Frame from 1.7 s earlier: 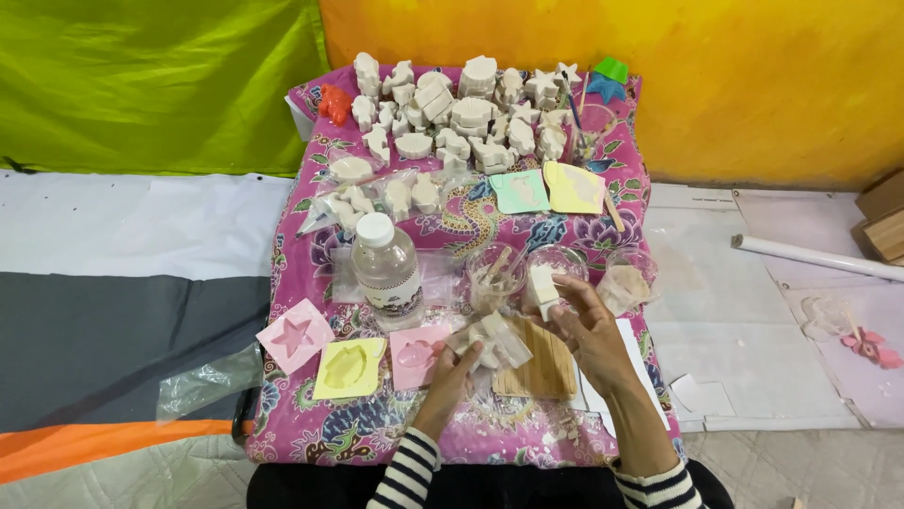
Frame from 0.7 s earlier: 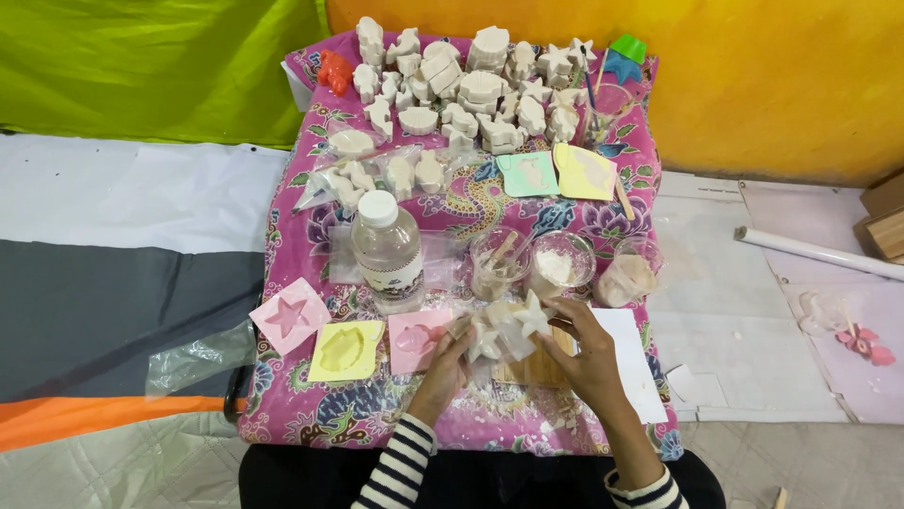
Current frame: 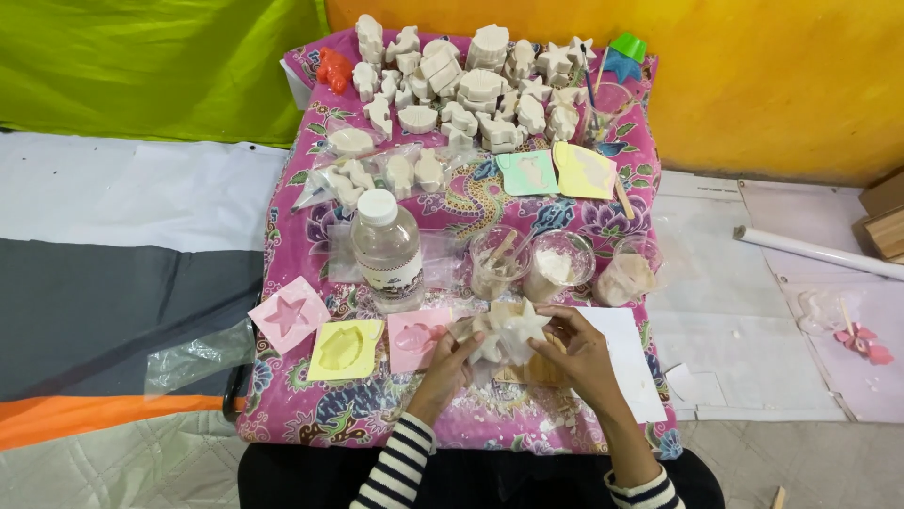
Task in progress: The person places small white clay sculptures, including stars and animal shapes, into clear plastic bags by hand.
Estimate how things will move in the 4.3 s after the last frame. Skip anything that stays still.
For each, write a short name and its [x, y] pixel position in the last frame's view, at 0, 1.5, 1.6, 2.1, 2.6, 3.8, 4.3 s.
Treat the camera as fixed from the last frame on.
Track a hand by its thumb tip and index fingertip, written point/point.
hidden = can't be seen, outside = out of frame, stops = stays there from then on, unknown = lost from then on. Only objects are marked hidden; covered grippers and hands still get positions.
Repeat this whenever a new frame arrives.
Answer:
white clay star: [521, 328] [516, 310] [514, 310] [503, 319] [501, 334] stops
left hand: [486, 330]/[483, 322] [497, 325]/[489, 295] [496, 325]/[491, 294] [488, 317]/[491, 303] [488, 331]/[485, 326] [481, 328]/[481, 327] [476, 324]/[480, 319]
right hand: [527, 344]/[537, 310] [520, 329]/[530, 301] [518, 328]/[526, 300] [520, 323]/[513, 305] [523, 336]/[510, 324] [519, 345]/[505, 314] [523, 349]/[510, 314]

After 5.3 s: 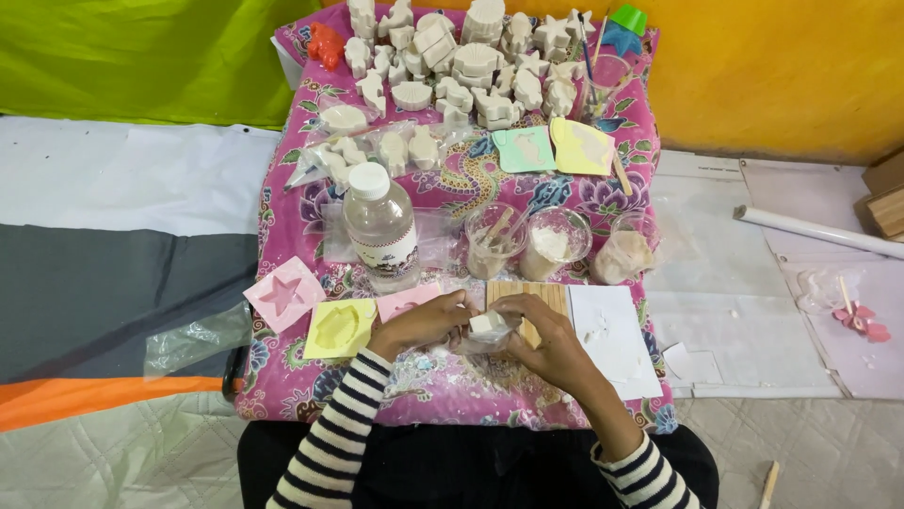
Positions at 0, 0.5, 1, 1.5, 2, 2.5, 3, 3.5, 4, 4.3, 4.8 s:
clear plastic bag with white figures: [484, 334] [486, 331] [485, 329] [488, 335] [494, 329] [497, 319] [496, 315] [493, 312] [488, 292] [490, 283] [487, 284]
left hand: [466, 314]/[471, 319] [474, 313]/[480, 295] [476, 313]/[481, 295] [486, 309]/[478, 316] [488, 302]/[488, 308] [485, 292]/[485, 298] [493, 291]/[488, 297] [488, 289]/[479, 299] [478, 274]/[469, 277] [482, 263]/[470, 267] [470, 270]/[471, 266]
right hand: [508, 333]/[497, 310] [509, 335]/[499, 312] [517, 336]/[500, 324] [512, 340]/[495, 327] [514, 339]/[500, 317] [503, 339]/[502, 306] [502, 320]/[499, 305] [502, 307]/[506, 309] [499, 282]/[503, 282] [500, 275]/[502, 269] [502, 272]/[503, 269]

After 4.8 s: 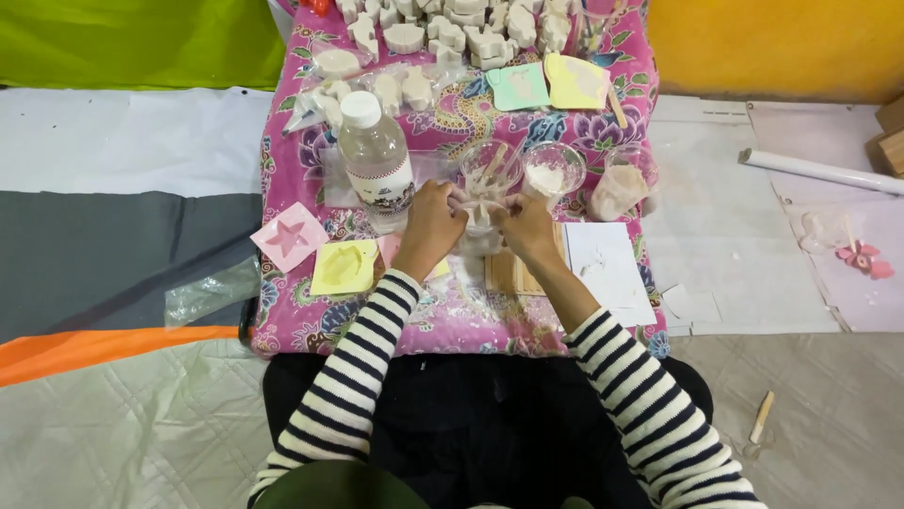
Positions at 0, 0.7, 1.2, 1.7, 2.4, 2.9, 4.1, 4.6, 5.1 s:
clear plastic bag with white figures: [479, 226] [480, 230] [474, 232] [473, 234] [473, 234] [474, 232] [478, 244] [490, 241] [501, 222]
left hand: [460, 211]/[462, 207] [451, 214]/[446, 211] [454, 217]/[443, 221] [460, 218]/[446, 224] [455, 217]/[448, 221] [451, 214]/[448, 223] [461, 213]/[455, 211] [475, 210]/[472, 209] [509, 254]/[495, 222]
right hand: [493, 214]/[495, 212] [498, 215]/[501, 211] [489, 220]/[492, 215] [490, 229]/[495, 219] [496, 224]/[497, 219] [503, 223]/[505, 211] [484, 228]/[488, 227] [517, 228]/[512, 224] [522, 194]/[514, 186]

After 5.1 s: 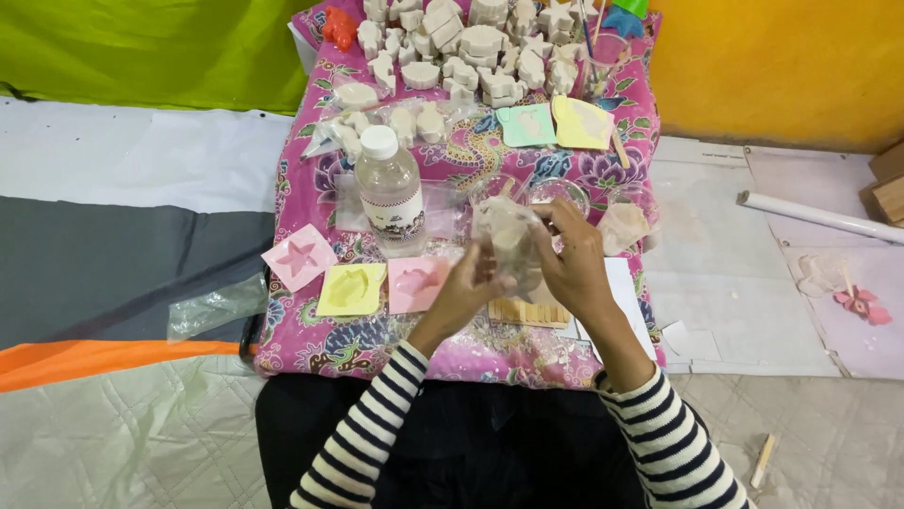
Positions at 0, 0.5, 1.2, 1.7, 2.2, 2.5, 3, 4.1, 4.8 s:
clear plastic bag with white figures: [508, 246] [511, 247] [508, 274] [514, 285] [515, 298] [512, 284] [503, 284] [526, 287] [499, 288]
white clay star: [508, 238] [514, 240] [512, 268] [517, 284] [513, 295] [506, 289] [501, 285] [525, 291] [497, 298]
left hand: [516, 278]/[502, 246] [507, 276]/[497, 252] [498, 281]/[482, 286] [500, 293]/[490, 296] [491, 303]/[486, 301] [484, 297]/[476, 302] [477, 295]/[470, 295] [505, 304]/[507, 291] [476, 298]/[494, 299]
right hand: [531, 220]/[523, 213] [556, 216]/[560, 208] [548, 232]/[547, 244] [555, 210]/[558, 226] [538, 270]/[531, 255] [560, 223]/[561, 216] [533, 247]/[538, 253] [555, 208]/[553, 227] [536, 239]/[536, 236]

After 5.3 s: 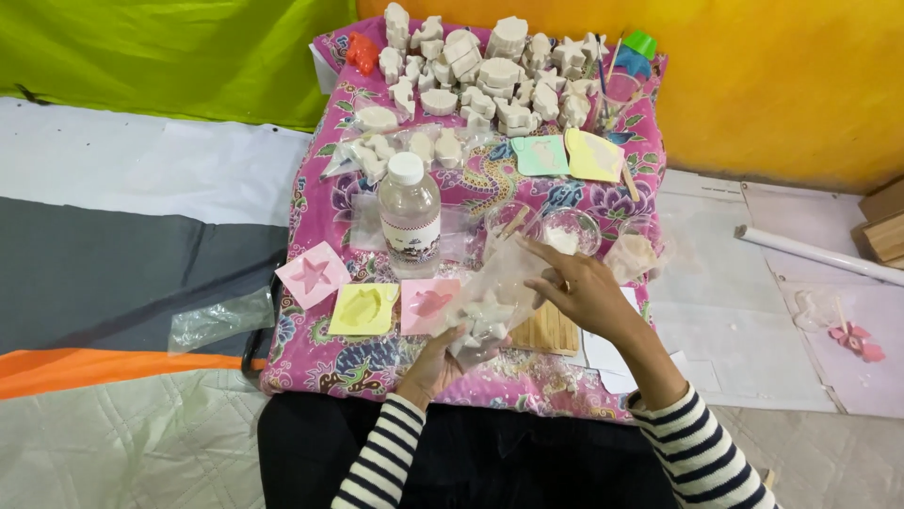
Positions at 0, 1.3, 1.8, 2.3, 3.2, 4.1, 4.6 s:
clear plastic bag with white figures: [497, 300] [469, 262] [466, 259] [464, 249] [509, 267] [507, 294] [515, 287]
white clay star: [489, 314] [458, 274] [455, 273] [454, 265] [493, 284] [509, 304] [511, 298]
blue paintbrush: [602, 73] hidden hidden [622, 9] [567, 189] [494, 274] [488, 270]
left hand: [459, 325]/[480, 316] [438, 288]/[460, 275] [437, 289]/[455, 276] [437, 279]/[451, 269] [459, 297]/[493, 277] [485, 321]/[503, 285] [482, 319]/[502, 291]
right hand: [530, 282]/[524, 242] [596, 55]/[603, 53] [585, 67]/[600, 58] outside/[634, 2] [626, 167]/[609, 183] [550, 255]/[541, 260] [585, 224]/[550, 222]

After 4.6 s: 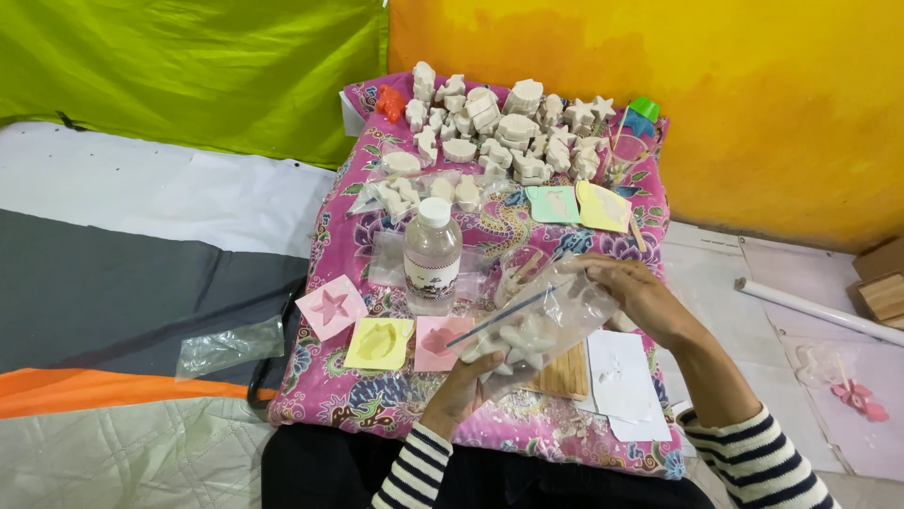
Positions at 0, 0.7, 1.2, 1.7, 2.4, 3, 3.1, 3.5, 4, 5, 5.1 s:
clear plastic bag with white figures: [534, 325] [537, 316] [554, 339] [522, 294] [524, 308] [520, 309] [521, 307] [521, 310] [502, 268] [512, 277] [511, 277]
white clay star: [530, 336] [534, 326] [554, 352] [523, 308] [526, 322] [518, 318] [519, 319] [518, 321] [505, 281] hidden hidden
blue paintbrush: [514, 308] [517, 299] [537, 319] [501, 279] [505, 291] [502, 289] [503, 287] [504, 289] [481, 258] [493, 265] [492, 265]
left hand: [502, 356]/[520, 329] [493, 333]/[522, 318] [510, 358]/[521, 355] [528, 321]/[510, 320] [528, 333]/[510, 330] [514, 334]/[498, 332] [513, 335]/[496, 334] [516, 338]/[499, 333] [514, 299]/[496, 290] [512, 300]/[505, 287] [513, 300]/[504, 289]
right hand: [604, 269]/[569, 265] [573, 258]/[565, 246] [558, 276]/[554, 262] [566, 232]/[563, 216] [559, 265]/[567, 238] [566, 271]/[563, 271] [570, 263]/[568, 266] [560, 276]/[560, 278] [640, 188]/[636, 185] [620, 161]/[627, 160] [626, 162]/[627, 156]

